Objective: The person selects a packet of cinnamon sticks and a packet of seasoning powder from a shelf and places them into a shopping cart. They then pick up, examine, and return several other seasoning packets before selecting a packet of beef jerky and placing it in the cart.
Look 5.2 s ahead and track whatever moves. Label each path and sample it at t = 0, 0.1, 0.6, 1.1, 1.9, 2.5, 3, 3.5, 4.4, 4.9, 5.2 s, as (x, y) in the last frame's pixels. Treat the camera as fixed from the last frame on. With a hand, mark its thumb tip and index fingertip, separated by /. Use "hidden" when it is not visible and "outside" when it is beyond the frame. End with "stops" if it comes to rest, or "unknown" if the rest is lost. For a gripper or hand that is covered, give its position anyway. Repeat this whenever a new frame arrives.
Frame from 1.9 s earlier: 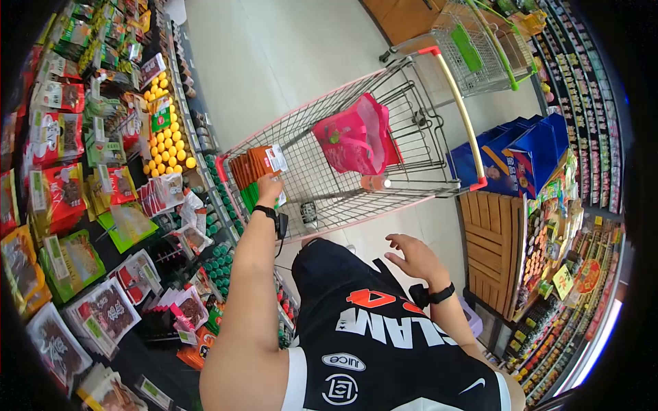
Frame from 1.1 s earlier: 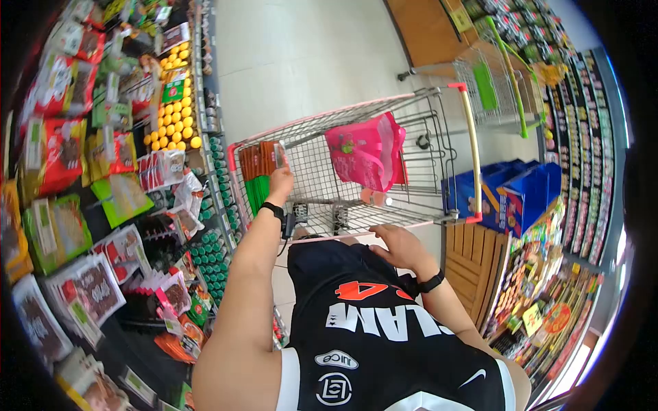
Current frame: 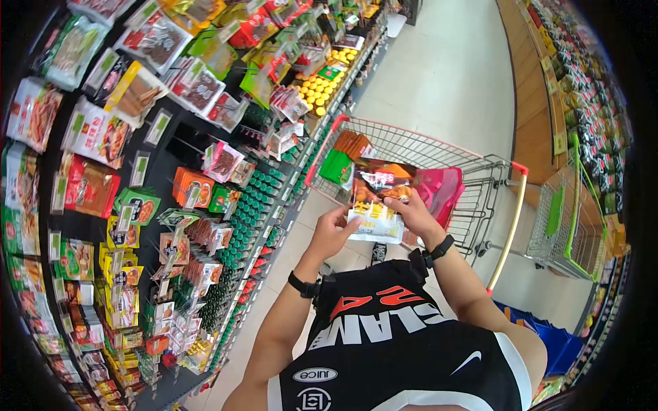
brown and white seasoning packet: (380, 200) (359, 200) (229, 247) (227, 264) (182, 275) (171, 295) (167, 310) (163, 327) (111, 310) (90, 309) (84, 311)
left hand: (360, 221)/(356, 209) (346, 226)/(346, 216) (238, 272)/(238, 267) (216, 299)/(199, 290) (202, 297)/(196, 294) (174, 298)/(175, 306) (167, 318)/(169, 317) (168, 337)/(173, 336) (99, 351)/(92, 346) (82, 356)/(66, 347) (81, 355)/(62, 345)
right hand: (383, 202)/(381, 187) (365, 199)/(365, 185) (265, 264)/(265, 238) (229, 280)/(226, 270) (194, 301)/(184, 284) (176, 292)/(173, 293) (171, 307)/(167, 310) (169, 337)/(160, 328) (109, 317)/(113, 315) (91, 318)/(95, 315) (87, 321)/(90, 318)

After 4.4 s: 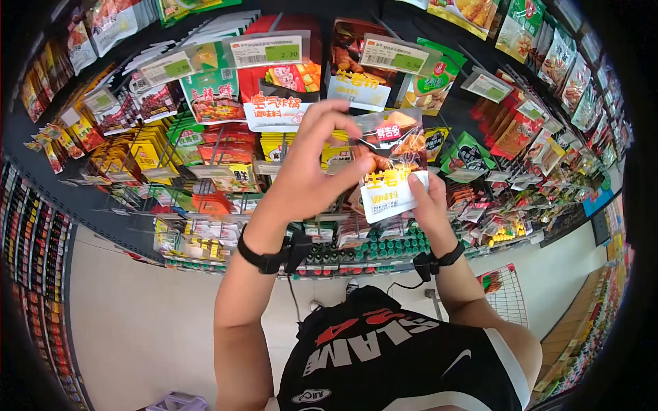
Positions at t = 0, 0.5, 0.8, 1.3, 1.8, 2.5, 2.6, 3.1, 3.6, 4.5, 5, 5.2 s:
brown and white seasoning packet: (391, 164) (387, 118) (391, 107) (384, 100) (362, 79) (368, 85) (368, 85) (368, 85) (368, 85) (368, 85) hidden hidden
left hand: (364, 163)/(356, 132) (421, 118)/(394, 33) (429, 118)/(401, 19) (434, 132)/(414, 36) (394, 256)/(399, 217) (355, 291)/(353, 280) (364, 281)/(360, 275) (445, 237)/(437, 242) (516, 269)/(509, 275) (529, 236)/(530, 250) (514, 215)/(512, 229) (528, 243)/(521, 254)
right hand: (411, 175)/(403, 178) (408, 135)/(399, 139) (413, 126)/(403, 128) (406, 121)/(397, 123) (374, 92)/(375, 86) (398, 186)/(419, 157) (388, 216)/(393, 200) (393, 316)/(383, 286) (466, 323)/(467, 315) (504, 302)/(498, 300) (516, 253)/(512, 256) (542, 235)/(540, 237)

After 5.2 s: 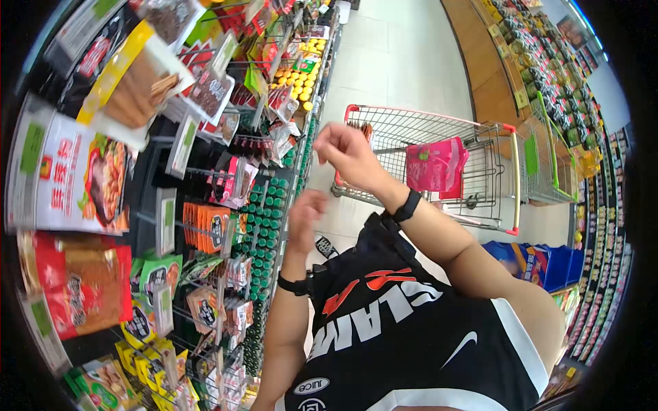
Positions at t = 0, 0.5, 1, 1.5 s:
left hand: (309, 205)/(326, 203) (391, 166)/(377, 175) (405, 153)/(398, 160) (390, 158)/(386, 158)
right hand: (314, 145)/(317, 150) (346, 111)/(351, 109) (379, 97)/(380, 100) (374, 143)/(376, 150)

